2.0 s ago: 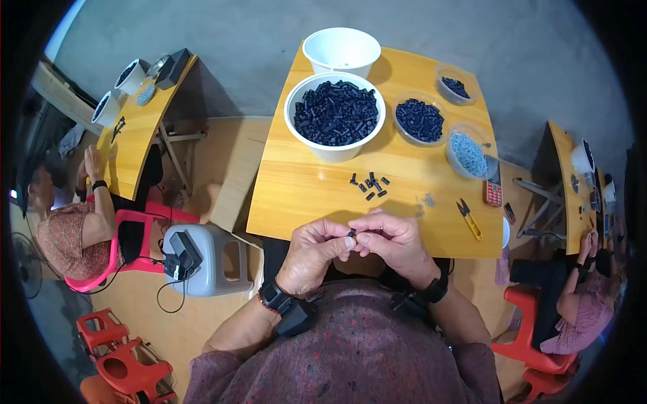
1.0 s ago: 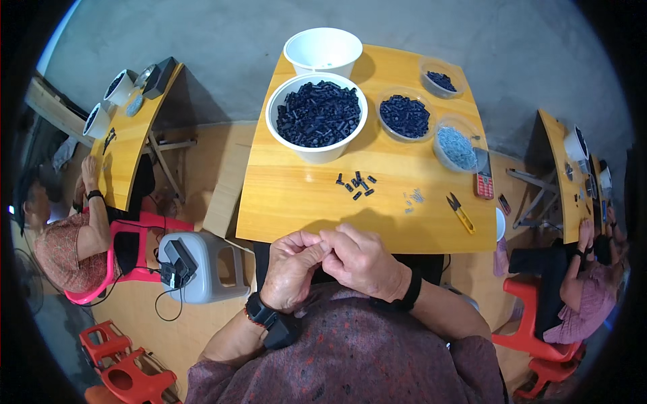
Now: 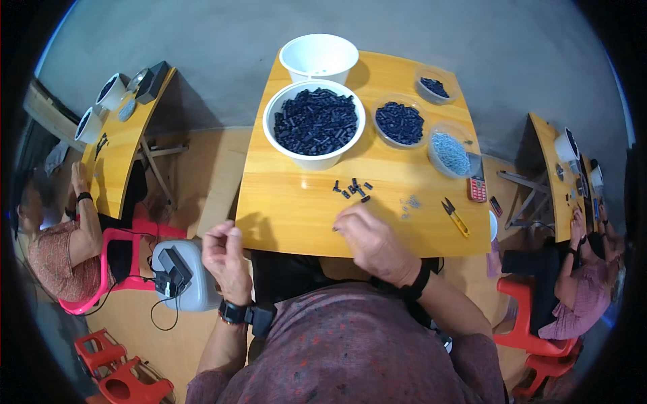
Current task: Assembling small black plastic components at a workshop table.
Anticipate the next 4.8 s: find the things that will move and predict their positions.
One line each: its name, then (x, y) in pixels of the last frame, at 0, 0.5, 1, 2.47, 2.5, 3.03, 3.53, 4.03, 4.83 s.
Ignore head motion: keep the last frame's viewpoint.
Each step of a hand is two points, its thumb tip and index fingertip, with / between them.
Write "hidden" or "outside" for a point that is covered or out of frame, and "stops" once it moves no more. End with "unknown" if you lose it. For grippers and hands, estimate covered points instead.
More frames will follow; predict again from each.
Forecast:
small black plastic sleeve: (336, 228) (344, 250) (338, 243) (332, 236) (333, 237) (340, 243) (336, 243) (334, 241) (288, 218)
left hand: (235, 230)/(230, 226) (338, 250)/(338, 244) (333, 244)/(335, 239) (320, 235)/(322, 233) (321, 236)/(323, 233) (334, 245)/(332, 243) (334, 247)/(329, 246) (329, 245)/(324, 245) (288, 221)/(283, 222)
right hand: (347, 233)/(341, 226) (388, 240)/(385, 233) (415, 221)/(414, 218) (341, 238)/(338, 233) (341, 237)/(338, 233) (348, 236)/(344, 233) (343, 241)/(337, 240) (344, 243)/(340, 240) (346, 204)/(338, 190)

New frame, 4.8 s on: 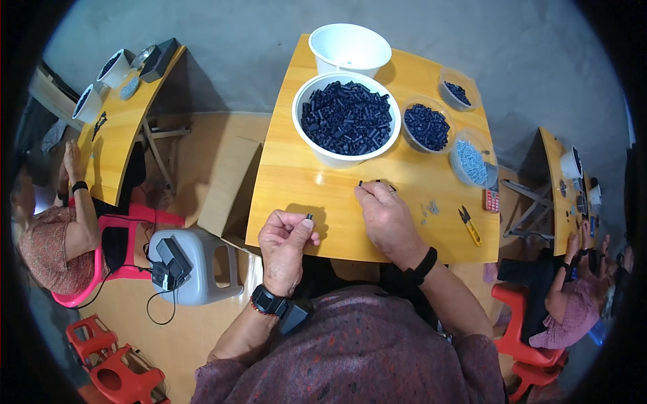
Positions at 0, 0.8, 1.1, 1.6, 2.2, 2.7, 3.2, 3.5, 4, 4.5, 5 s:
small black plastic sleeve: (309, 217) (314, 216) (316, 216) (324, 218) (364, 236) (367, 242) (367, 245) (367, 249) (360, 234) (362, 239) (363, 242)
small black plastic pin: hidden hidden hidden (368, 206) (370, 228) (370, 236) (371, 241) (370, 246) (369, 238) (373, 233) (369, 243)
left hand: (307, 219)/(302, 221) (314, 220)/(307, 221) (315, 219)/(312, 215) (322, 221)/(320, 216) (361, 242)/(359, 237) (360, 245)/(365, 242) (361, 247)/(364, 244) (362, 252)/(366, 247) (358, 236)/(360, 234) (357, 241)/(358, 237) (358, 243)/(362, 242)
right hand: (368, 205)/(361, 190) (367, 207)/(363, 203) (364, 207)/(356, 198) (377, 212)/(373, 208) (375, 231)/(370, 223) (376, 235)/(371, 228) (374, 242)/(372, 234) (373, 249)/(372, 241) (372, 240)/(369, 231) (379, 230)/(376, 226) (372, 241)/(370, 236)

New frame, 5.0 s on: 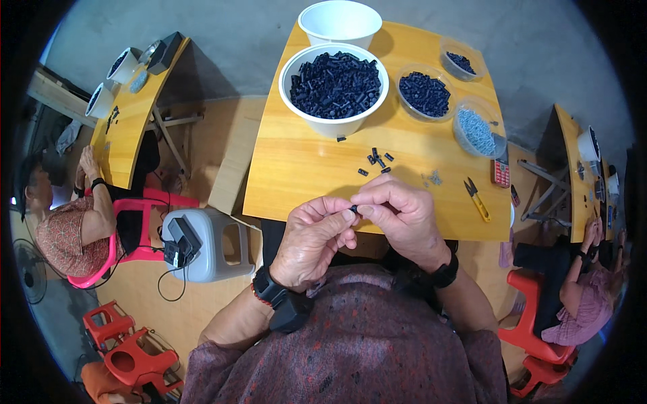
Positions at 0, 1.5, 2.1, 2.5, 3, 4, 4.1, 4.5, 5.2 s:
small black plastic sleeve: (353, 209) hidden (229, 193) hidden hidden hidden hidden hidden hidden
small black plastic sleeve: (363, 172) (363, 172) (360, 171) (359, 188) (366, 240) (346, 211) (345, 211) (346, 210) (354, 212)
left hand: (347, 210)/(351, 209) (332, 225)/(338, 228) (225, 198)/(221, 197) (253, 198)/(243, 189) (360, 244)/(357, 238) (339, 210)/(343, 210) (339, 211)/(343, 210) (340, 209)/(342, 209) (344, 212)/(349, 207)
right hand: (362, 208)/(358, 202) (341, 245)/(344, 226) (370, 181)/(369, 174) (366, 194)/(365, 193) (379, 238)/(379, 233) (440, 194)/(439, 191) (437, 195)/(437, 191) (435, 194)/(437, 193) (384, 209)/(382, 203)

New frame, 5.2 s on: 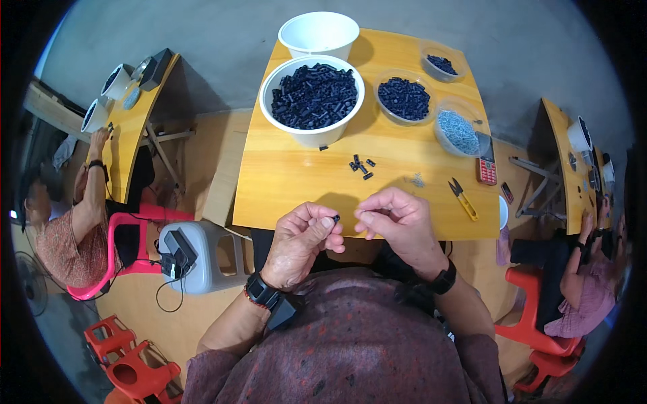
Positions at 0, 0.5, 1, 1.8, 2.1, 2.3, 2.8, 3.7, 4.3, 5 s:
small black plastic sleeve: (336, 218) (327, 223) (329, 229) (275, 188) (265, 186) (270, 187) (273, 188) (308, 209) (329, 211) (330, 213)
small black plastic pin: (323, 147) (323, 147) (323, 147) (323, 147) (321, 147) hidden hidden (318, 202) (337, 202) (336, 203)
left hand: (327, 219)/(332, 214) (324, 224)/(324, 220) (327, 230)/(325, 229) (282, 193)/(277, 195) (271, 189)/(267, 193) (276, 191)/(272, 195) (280, 190)/(277, 191) (311, 213)/(313, 206) (326, 214)/(330, 210) (325, 215)/(329, 212)
right hand: (365, 214)/(364, 208) (340, 220)/(337, 216) (345, 228)/(337, 220) (335, 174)/(326, 156) (333, 168)/(325, 150) (334, 168)/(327, 156) (342, 183)/(336, 178) (326, 195)/(319, 189) (346, 198)/(339, 188) (345, 199)/(338, 194)

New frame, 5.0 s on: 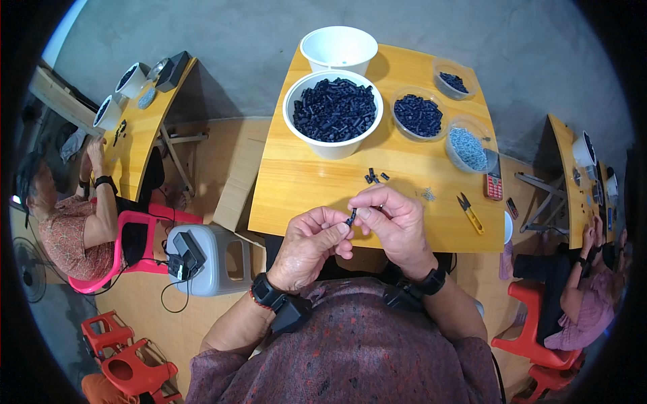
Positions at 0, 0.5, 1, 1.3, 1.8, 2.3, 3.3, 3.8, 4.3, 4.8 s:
small black plastic sleeve: (349, 222) (349, 220) (350, 220) (350, 220) (349, 226) (354, 235) (360, 234) (349, 223) stops
small black plastic pin: (354, 213) (353, 211) (353, 210) (352, 212) (351, 219) (359, 229) (369, 226) (356, 224) (352, 226) (358, 221)
right hand: (362, 209)/(356, 204) (361, 208)/(355, 201) (360, 208)/(355, 202) (359, 208)/(353, 204) (356, 214)/(353, 212) (363, 222)/(361, 222) (373, 230)/(370, 219) (362, 225)/(357, 216) (363, 228)/(359, 215) (365, 217)/(366, 217)

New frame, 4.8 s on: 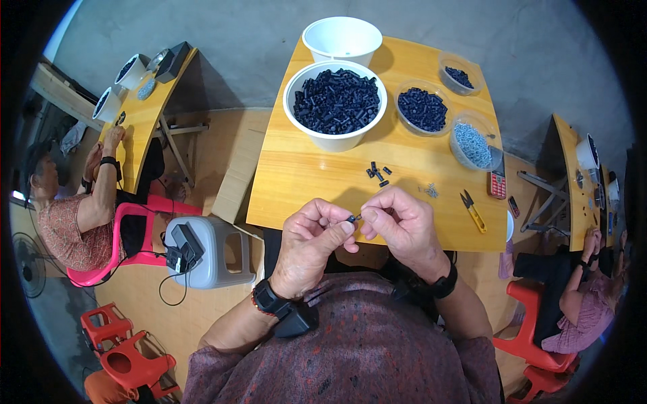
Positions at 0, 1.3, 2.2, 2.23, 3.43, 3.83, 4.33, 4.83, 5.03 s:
small black plastic sleeve: (351, 219) (346, 218) hidden hidden (246, 214) (309, 228) (319, 234) stops
left hand: (346, 224)/(345, 214) (341, 223)/(344, 221) (335, 232)/(340, 239) (336, 232)/(341, 238) (242, 218)/(243, 213) (297, 230)/(307, 229) (311, 236)/(317, 233) stops
right hand: (367, 212)/(367, 213) (359, 219)/(351, 211) (345, 250)/(347, 233) (344, 249)/(346, 232) (373, 233)/(373, 224) (319, 246)/(315, 216) (323, 245)/(322, 228) (335, 232)/(330, 216) (333, 230)/(329, 226)

